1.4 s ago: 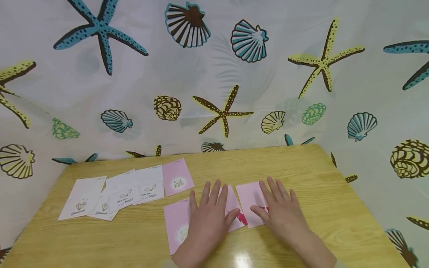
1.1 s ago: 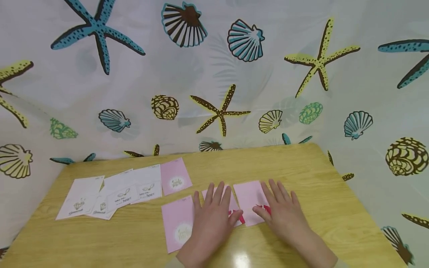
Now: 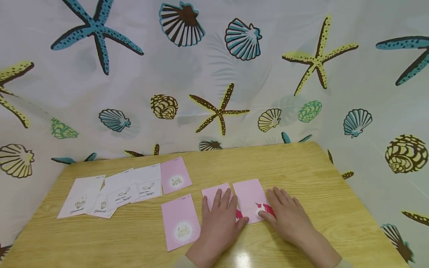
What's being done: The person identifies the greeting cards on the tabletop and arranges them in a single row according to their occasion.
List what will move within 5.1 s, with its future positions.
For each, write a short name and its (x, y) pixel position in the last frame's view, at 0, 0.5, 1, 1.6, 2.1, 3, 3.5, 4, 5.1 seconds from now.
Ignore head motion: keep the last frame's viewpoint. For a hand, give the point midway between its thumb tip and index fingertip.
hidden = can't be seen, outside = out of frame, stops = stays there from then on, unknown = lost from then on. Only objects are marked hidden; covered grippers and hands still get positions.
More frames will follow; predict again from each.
pink unicorn greeting card: (252, 200) (252, 200) (252, 200) (252, 200) (252, 200) (255, 197) (258, 192) (265, 187) (287, 176)
left hand: (228, 200) (228, 201) (229, 200) (229, 200) (229, 200) (229, 200) (232, 193) (239, 189) (261, 179)
right hand: (247, 195) (249, 198) (248, 198) (248, 196) (248, 190) (251, 188) (255, 185) (262, 181) (282, 174)

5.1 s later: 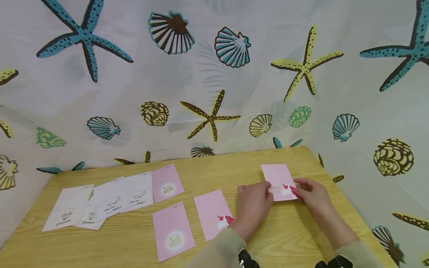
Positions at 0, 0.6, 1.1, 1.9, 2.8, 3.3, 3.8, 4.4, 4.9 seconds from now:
pink unicorn greeting card: (280, 182) (287, 177) (292, 175) stops
left hand: (254, 185) (264, 183) (269, 182) (268, 182) (270, 182) (257, 179) (228, 180) (194, 189) (188, 203)
right hand: (275, 179) (281, 175) (286, 172) (285, 173) (284, 174) (282, 174) (264, 179) (243, 185) (228, 191)

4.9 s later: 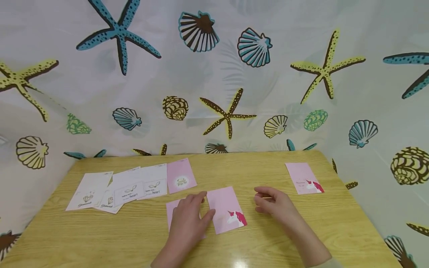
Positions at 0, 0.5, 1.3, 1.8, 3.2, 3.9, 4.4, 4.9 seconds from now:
pink unicorn greeting card: (227, 209) (227, 209) (227, 209) (226, 208) (229, 201) (239, 194) (249, 189) (260, 185)
left hand: (200, 195) (202, 205) (204, 208) (203, 208) (205, 200) (214, 191) (222, 187) (232, 182)
right hand: (240, 187) (233, 189) (230, 191) (228, 195) (229, 193) (238, 187) (247, 184) (256, 182)

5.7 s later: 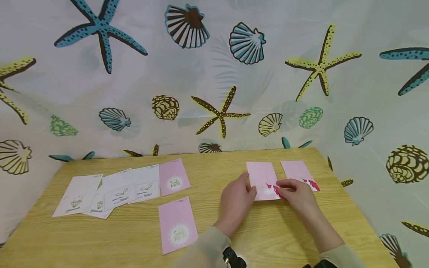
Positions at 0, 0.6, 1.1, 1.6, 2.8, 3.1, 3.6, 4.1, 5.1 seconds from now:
pink unicorn greeting card: (263, 181) (269, 178) (271, 176) stops
left hand: (237, 176) (243, 174) (245, 173) (247, 173) (249, 176) (250, 176) (247, 175) (239, 178) (191, 191)
right hand: (259, 181) (265, 178) (266, 176) (268, 177) (269, 180) (269, 180) (272, 176) (258, 179) (216, 191)

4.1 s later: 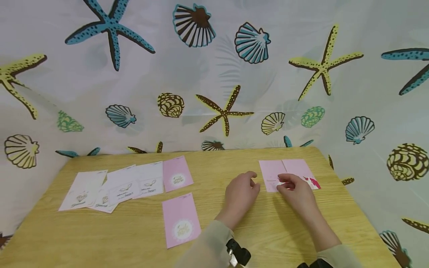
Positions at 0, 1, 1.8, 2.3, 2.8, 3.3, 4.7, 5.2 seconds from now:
left hand: (242, 176) (195, 187) (164, 197) (160, 204) (161, 210) (161, 209) stops
right hand: (260, 177) (220, 187) (199, 194) (196, 196) (195, 197) (191, 200) (187, 201) (182, 205)

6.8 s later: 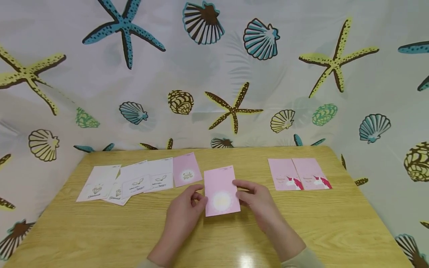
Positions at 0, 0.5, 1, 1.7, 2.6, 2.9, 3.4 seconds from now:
pink greeting card with gold lettering in a white circle: (222, 191) (233, 186) (246, 181) (254, 174) stops
left hand: (195, 187) (206, 181) (219, 176) (229, 170) (233, 168) stops
right hand: (221, 182) (232, 178) (244, 174) (254, 172) (254, 171) (253, 172) (251, 173)

